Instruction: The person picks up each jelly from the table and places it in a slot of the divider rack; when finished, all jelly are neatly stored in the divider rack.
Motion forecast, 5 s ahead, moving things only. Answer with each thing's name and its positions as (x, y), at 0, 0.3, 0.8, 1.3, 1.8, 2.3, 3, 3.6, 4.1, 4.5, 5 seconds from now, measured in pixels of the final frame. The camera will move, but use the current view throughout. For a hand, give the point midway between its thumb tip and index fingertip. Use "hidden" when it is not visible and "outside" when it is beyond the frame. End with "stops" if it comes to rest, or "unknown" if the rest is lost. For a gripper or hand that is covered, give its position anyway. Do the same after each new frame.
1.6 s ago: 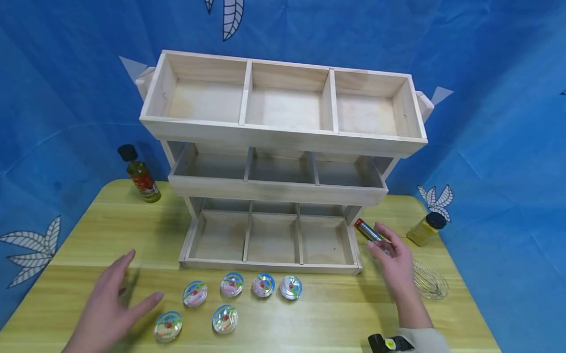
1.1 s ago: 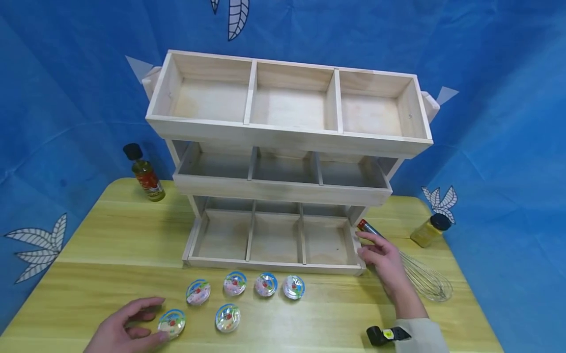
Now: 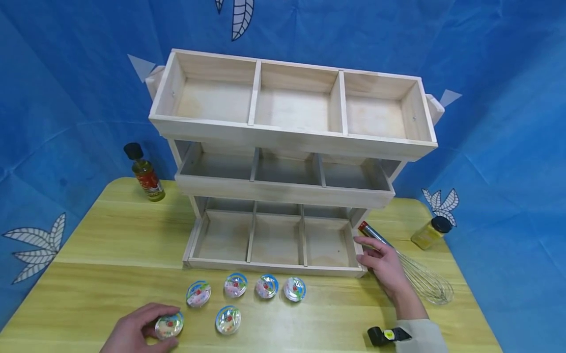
yellow jelly cup: (169, 325) (159, 322) (179, 280) (217, 228) (234, 221) (239, 226) stops
left hand: (184, 323) (174, 319) (194, 280) (225, 229) (241, 221) (244, 227) (245, 227) (227, 224) (205, 243) (203, 276) (208, 293)

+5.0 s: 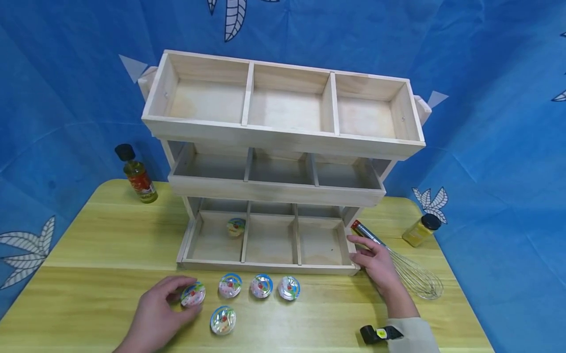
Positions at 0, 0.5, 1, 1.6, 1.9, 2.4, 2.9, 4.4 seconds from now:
pink jelly cup: (193, 294) (194, 294) (193, 293) (202, 263) (209, 247) (223, 244) (229, 246) (232, 251)
left hand: (203, 294) (203, 294) (204, 293) (212, 264) (217, 248) (230, 245) (235, 246) (224, 241)

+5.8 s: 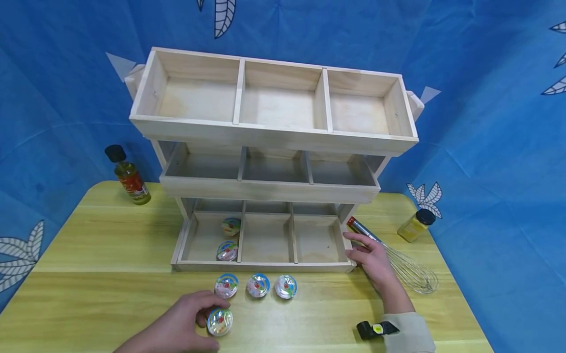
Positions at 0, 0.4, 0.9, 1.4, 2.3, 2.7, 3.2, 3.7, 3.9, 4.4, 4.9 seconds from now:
yellow jelly cup: (219, 322) (220, 323) (216, 326) (223, 316) (258, 250) (268, 227) (273, 222) (279, 228) stops
left hand: (228, 324) (231, 323) (226, 326) (234, 316) (267, 249) (275, 227) (282, 223) (286, 229) (286, 230) (285, 230) (276, 232)

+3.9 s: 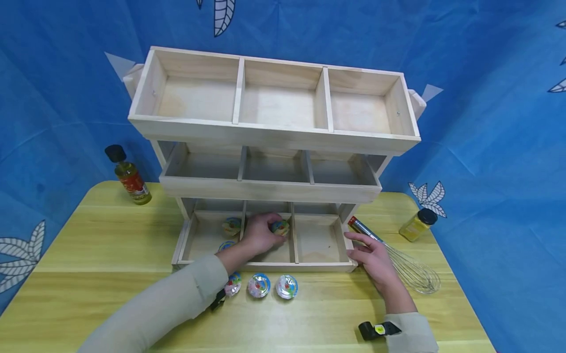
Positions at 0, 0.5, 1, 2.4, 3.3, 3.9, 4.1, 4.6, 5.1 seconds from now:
pink jelly cup: (233, 284) (233, 284) (233, 284) (229, 283) (230, 283) (232, 286) (234, 284) (248, 261) (270, 242)
left hand: (287, 229) (285, 230) (277, 232) (236, 284) (235, 285) (236, 289) (238, 288) (252, 265) (273, 246)

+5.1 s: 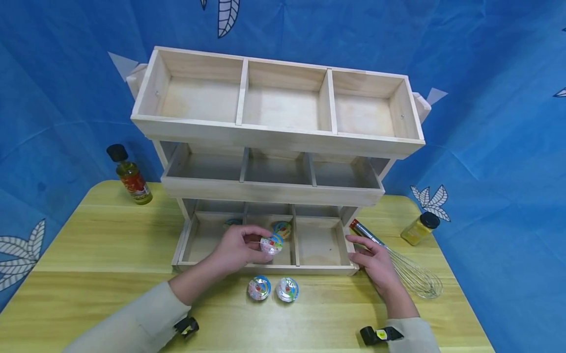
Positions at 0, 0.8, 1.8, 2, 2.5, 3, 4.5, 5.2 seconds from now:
pink jelly cup: (272, 244) (284, 250) stops
pink jelly cup: (259, 288) (259, 288) (259, 288) (259, 288) (259, 288) (259, 288) (258, 293) (278, 291)
left hand: (275, 248) (286, 252) (284, 248) (280, 239) (260, 252) (254, 285) (265, 298) (285, 295)

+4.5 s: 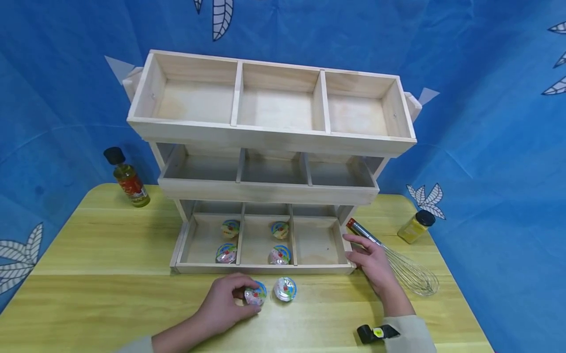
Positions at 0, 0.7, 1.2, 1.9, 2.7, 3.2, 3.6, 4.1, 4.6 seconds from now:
pink jelly cup: (256, 293) (275, 290) (302, 255) (321, 229) (329, 229) stops
left hand: (263, 298) (282, 294) (307, 258) (327, 231) (333, 232) (332, 232) (330, 232) (320, 233) (296, 260)

